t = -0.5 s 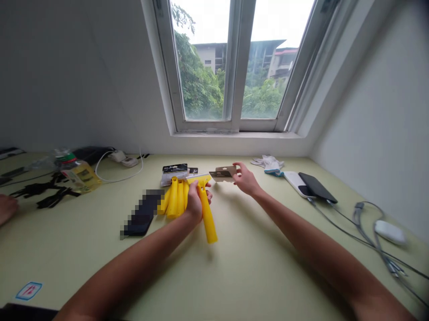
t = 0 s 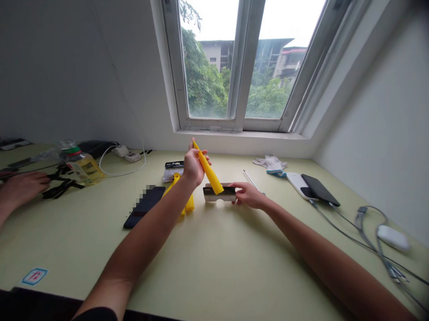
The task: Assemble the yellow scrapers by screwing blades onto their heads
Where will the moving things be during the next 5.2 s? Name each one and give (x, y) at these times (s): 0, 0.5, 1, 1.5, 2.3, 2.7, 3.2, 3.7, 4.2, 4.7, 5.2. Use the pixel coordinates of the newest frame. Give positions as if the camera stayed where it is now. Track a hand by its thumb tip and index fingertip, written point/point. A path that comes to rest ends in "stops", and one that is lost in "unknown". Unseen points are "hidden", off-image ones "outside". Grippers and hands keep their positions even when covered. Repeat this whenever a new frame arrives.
yellow scraper: (207, 169) (200, 165) (211, 173) (212, 176) (210, 171) (217, 173) (244, 202) (239, 203) (223, 199) (221, 205) (214, 192)
black and white cardboard sleeve: (220, 193) (215, 194) (217, 193) (216, 195) (218, 192) (222, 187) (235, 173) (233, 173) (222, 171) (231, 175) (220, 169)
bunch of packaged yellow scrapers: (176, 182) (176, 182) (176, 182) (176, 182) (176, 182) (176, 182) (176, 182) (176, 182) (176, 182) (176, 182) (183, 187)
left hand: (200, 148)/(196, 139) (200, 147)/(187, 144) (215, 158)/(205, 158) (215, 161)/(206, 161) (212, 158)/(212, 160) (218, 160)/(221, 166) (224, 164)/(226, 159) (229, 169)/(226, 169) (218, 167)/(211, 164) (220, 166)/(213, 166) (190, 188)/(183, 177)
right hand: (235, 196)/(225, 190) (233, 196)/(225, 188) (229, 194)/(225, 186) (222, 203)/(220, 182) (225, 186)/(225, 187) (231, 180)/(231, 182) (246, 168)/(249, 169) (242, 169)/(240, 168) (225, 190)/(222, 191) (233, 178)/(230, 177) (221, 172)/(223, 172)

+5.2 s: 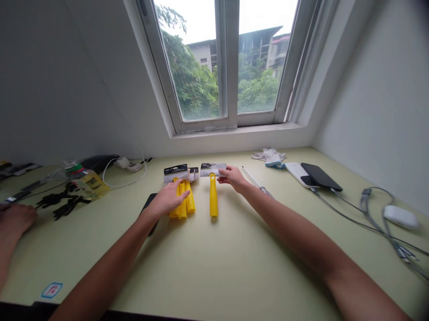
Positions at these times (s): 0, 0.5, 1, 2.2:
yellow scraper: (213, 193) (203, 186) (203, 186) (213, 184)
black and white cardboard sleeve: (213, 169) (202, 165) (201, 166) (216, 168)
bunch of packaged yellow scrapers: (180, 191) (185, 186) (186, 186) (184, 182)
left hand: (188, 191)/(182, 181) (197, 191)/(192, 181) (197, 188)/(191, 177) (208, 196)/(208, 182)
right hand: (217, 171)/(219, 171) (207, 163)/(207, 164) (206, 162)/(205, 162) (221, 167)/(227, 163)

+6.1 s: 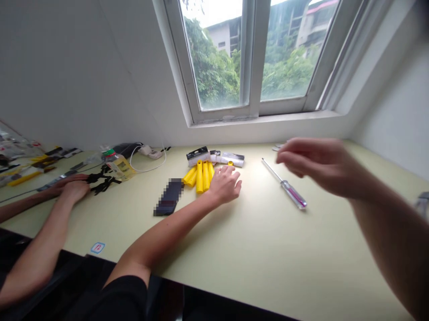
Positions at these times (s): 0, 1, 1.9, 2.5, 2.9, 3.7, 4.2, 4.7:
yellow scraper: (230, 166) (230, 166) (230, 166) (228, 168) (230, 173) (233, 205) (232, 209) (232, 210)
black and white cardboard sleeve: (231, 160) (231, 160) (231, 160) (232, 161) (232, 162) (231, 175) (236, 178) (236, 181)
bunch of packaged yellow scrapers: (200, 171) (204, 172) (206, 162) (206, 162) (202, 160) stops

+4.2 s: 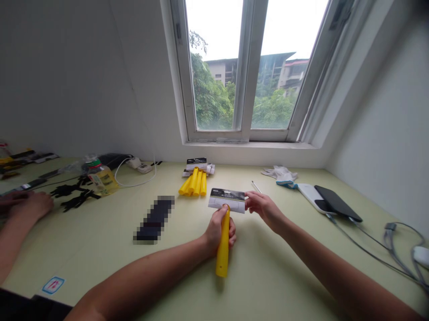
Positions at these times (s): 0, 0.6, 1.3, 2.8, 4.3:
yellow scraper: (224, 235) (223, 236) (223, 243) (249, 231) (249, 208)
black and white cardboard sleeve: (227, 201) (228, 203) (229, 206) (251, 216) (256, 244)
left hand: (226, 204)/(230, 227) (225, 203)/(231, 228) (224, 201)/(231, 203) (240, 221)/(248, 227) (247, 259)/(262, 256)
right hand: (245, 194)/(243, 199) (244, 202)/(237, 201) (239, 209)/(238, 213) (251, 195)/(252, 198) (255, 180)/(261, 184)

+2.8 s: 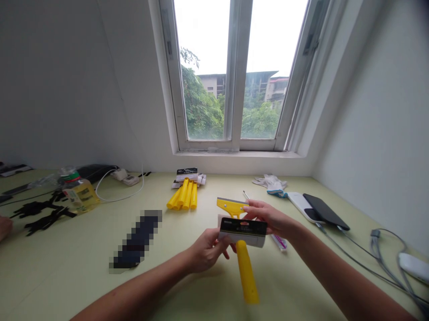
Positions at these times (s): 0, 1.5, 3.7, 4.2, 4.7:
yellow scraper: (241, 249) (241, 222) (239, 228) (219, 251) (213, 245)
black and white cardboard sleeve: (243, 232) (249, 264) (224, 190) stops
left hand: (231, 238)/(240, 244) (240, 283)/(256, 278) unknown
right hand: (242, 208)/(244, 210) (246, 191)/(252, 196) (241, 195)/(245, 198) (229, 210)/(233, 217) (269, 228)/(267, 223)

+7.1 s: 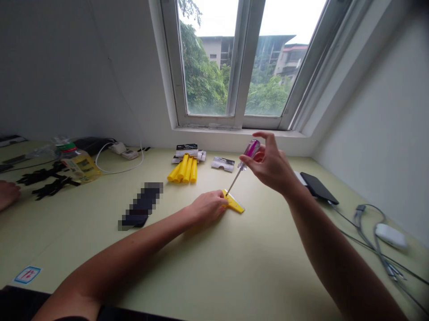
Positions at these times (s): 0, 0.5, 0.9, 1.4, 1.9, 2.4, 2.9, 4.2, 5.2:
yellow scraper: (223, 202) (222, 202) (215, 200) stops
purple-handled screwdriver: (242, 166) (244, 163) (250, 163) (258, 170) (248, 163) (242, 164) (239, 165) (245, 166) (250, 168)
left hand: (228, 209)/(230, 212) (226, 207)/(230, 206) (224, 204)/(230, 204) stops
right hand: (242, 158)/(249, 143) (249, 149)/(247, 137) (255, 150)/(258, 143) (264, 154)/(272, 157) (258, 146)/(254, 139) (249, 147)/(248, 137) (247, 150)/(246, 137) (244, 154)/(248, 139) (251, 152)/(252, 138)

